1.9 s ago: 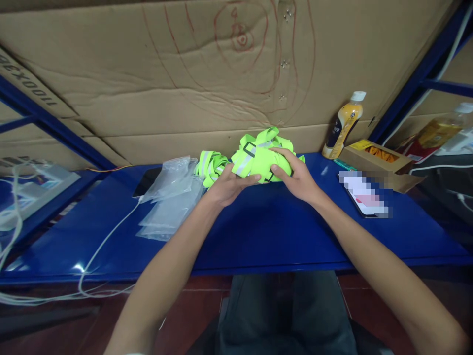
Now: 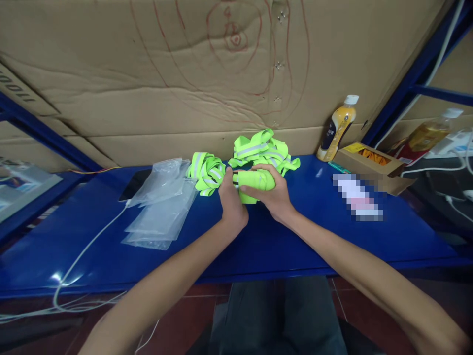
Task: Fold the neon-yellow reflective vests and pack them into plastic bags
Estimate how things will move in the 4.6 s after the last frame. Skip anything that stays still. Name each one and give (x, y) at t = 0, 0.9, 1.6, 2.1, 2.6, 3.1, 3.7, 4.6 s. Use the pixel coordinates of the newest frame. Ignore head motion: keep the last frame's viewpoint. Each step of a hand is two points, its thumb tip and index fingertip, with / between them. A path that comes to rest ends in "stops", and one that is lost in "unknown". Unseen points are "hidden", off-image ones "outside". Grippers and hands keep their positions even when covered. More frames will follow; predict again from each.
neon-yellow reflective vest: (253, 182) (259, 183) (263, 175) (268, 171) (267, 173) (269, 172) (271, 171) (277, 166)
left hand: (229, 163)/(237, 172) (247, 165)/(260, 168) (254, 163)/(255, 168) (261, 171)/(252, 182) (255, 170)/(260, 166) (253, 172)/(258, 160) (258, 170)/(258, 156) unknown
right hand: (239, 190)/(252, 172) (252, 184)/(260, 170) (260, 173)/(270, 162) (262, 174)/(273, 161) (263, 173)/(274, 161) (263, 176)/(271, 158) (265, 172)/(271, 155) (270, 168)/(280, 153)

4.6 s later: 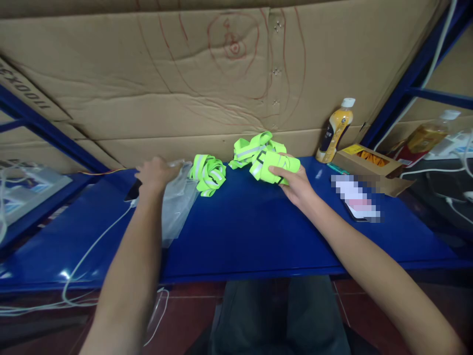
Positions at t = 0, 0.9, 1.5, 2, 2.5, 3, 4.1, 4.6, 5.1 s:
neon-yellow reflective vest: (275, 168) (275, 168) (273, 171) (270, 174) (267, 179) (264, 176) (260, 183) (255, 183) (254, 185)
clear plastic bag: hidden (213, 162) (231, 173) (228, 179) (224, 184) (225, 184) (230, 189) (236, 188) (234, 189)
right hand: (268, 170)/(278, 155) (272, 168)/(276, 152) (267, 175)/(272, 159) (264, 182)/(270, 163) (260, 188)/(264, 170) (256, 186)/(262, 169) (252, 194)/(263, 180) (250, 188)/(257, 187) (249, 190)/(253, 190)

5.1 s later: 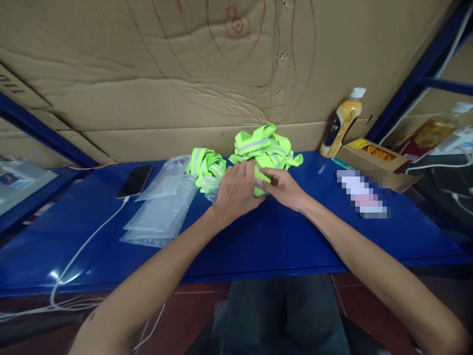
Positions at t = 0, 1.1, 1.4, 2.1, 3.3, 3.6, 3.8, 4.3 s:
neon-yellow reflective vest: (258, 180) (254, 177) (254, 181) (245, 192) (258, 185) stops
clear plastic bag: (236, 184) (248, 179) (249, 182) (247, 191) (259, 182) stops
left hand: (260, 190)/(257, 165) (256, 187)/(251, 160) (262, 191)/(259, 168) (263, 175)/(258, 174) (248, 154)/(243, 157) (249, 155)/(245, 159) stops
right hand: (253, 185)/(257, 185) (255, 180)/(264, 182) (263, 188)/(261, 187) (272, 157)/(268, 161) (280, 154)/(282, 155) stops

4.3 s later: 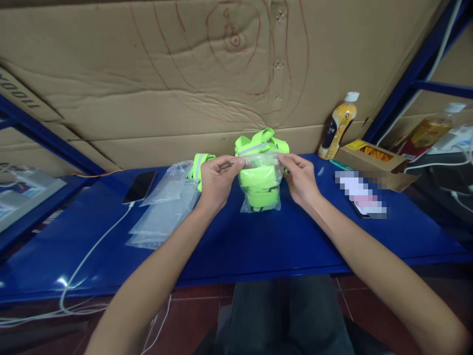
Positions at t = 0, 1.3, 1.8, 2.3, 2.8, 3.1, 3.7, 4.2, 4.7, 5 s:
left hand: (248, 160)/(246, 164) (262, 167)/(256, 172) (260, 165)/(254, 171) (255, 163)/(254, 169) (247, 158)/(252, 172) (259, 169)/(260, 170) (258, 168)/(254, 165) (262, 175)/(258, 163) (262, 177)/(259, 164) (259, 171)/(258, 163)
right hand: (278, 157)/(278, 160) (267, 165)/(267, 164) (267, 165)/(268, 165) (267, 165)/(270, 167) (278, 156)/(274, 171) (289, 148)/(270, 164) (252, 184)/(252, 175) (252, 188)/(252, 178) stops

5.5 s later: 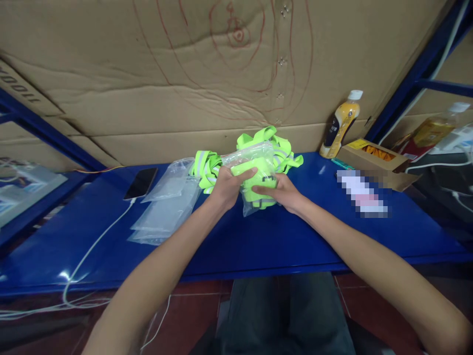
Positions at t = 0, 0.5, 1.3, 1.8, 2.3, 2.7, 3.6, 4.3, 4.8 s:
neon-yellow reflective vest: (257, 182) (255, 182) (255, 185) (254, 187) (254, 187) (254, 186) (317, 179) (308, 161) (306, 159)
clear plastic bag: (256, 178) (254, 178) (253, 181) (253, 183) (252, 183) (253, 182) (317, 181) (308, 163) (306, 161)
left hand: (261, 170)/(256, 161) (259, 163)/(257, 159) (264, 170)/(259, 162) (267, 173)/(257, 164) (265, 171)/(254, 163) (255, 161)/(255, 161) (250, 162)/(247, 164) (254, 167)/(252, 168) (257, 170)/(254, 171)
right hand: (250, 189)/(252, 179) (249, 189)/(250, 178) (246, 202)/(247, 183) (245, 205)/(246, 185) (244, 202)/(248, 184) (245, 192)/(246, 179) (312, 178)/(324, 161) (303, 164)/(310, 150) (303, 162)/(309, 149)

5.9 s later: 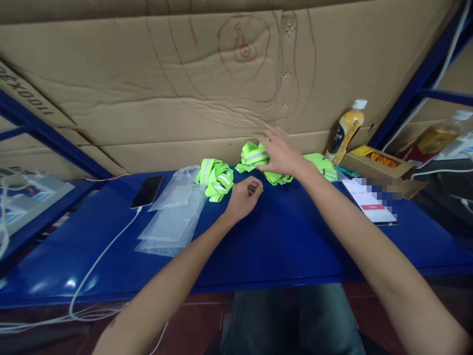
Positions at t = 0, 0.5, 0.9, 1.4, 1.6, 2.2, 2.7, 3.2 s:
neon-yellow reflective vest: (265, 162) (261, 155) (285, 123) (299, 115) (303, 118) (293, 138) hidden hidden
left hand: (263, 187)/(262, 188) (261, 186)/(261, 188) (260, 174)/(257, 180) (248, 181)/(254, 162) (252, 185)/(258, 166) (254, 137)/(252, 132) (263, 150)/(270, 128) (267, 155)/(274, 142)
right hand: (259, 166)/(257, 138) (255, 155)/(258, 146) (266, 114)/(271, 112) (285, 95)/(291, 97) (291, 87)/(294, 95) (286, 113)/(297, 121) (272, 146)/(288, 143) (272, 153)/(284, 151)

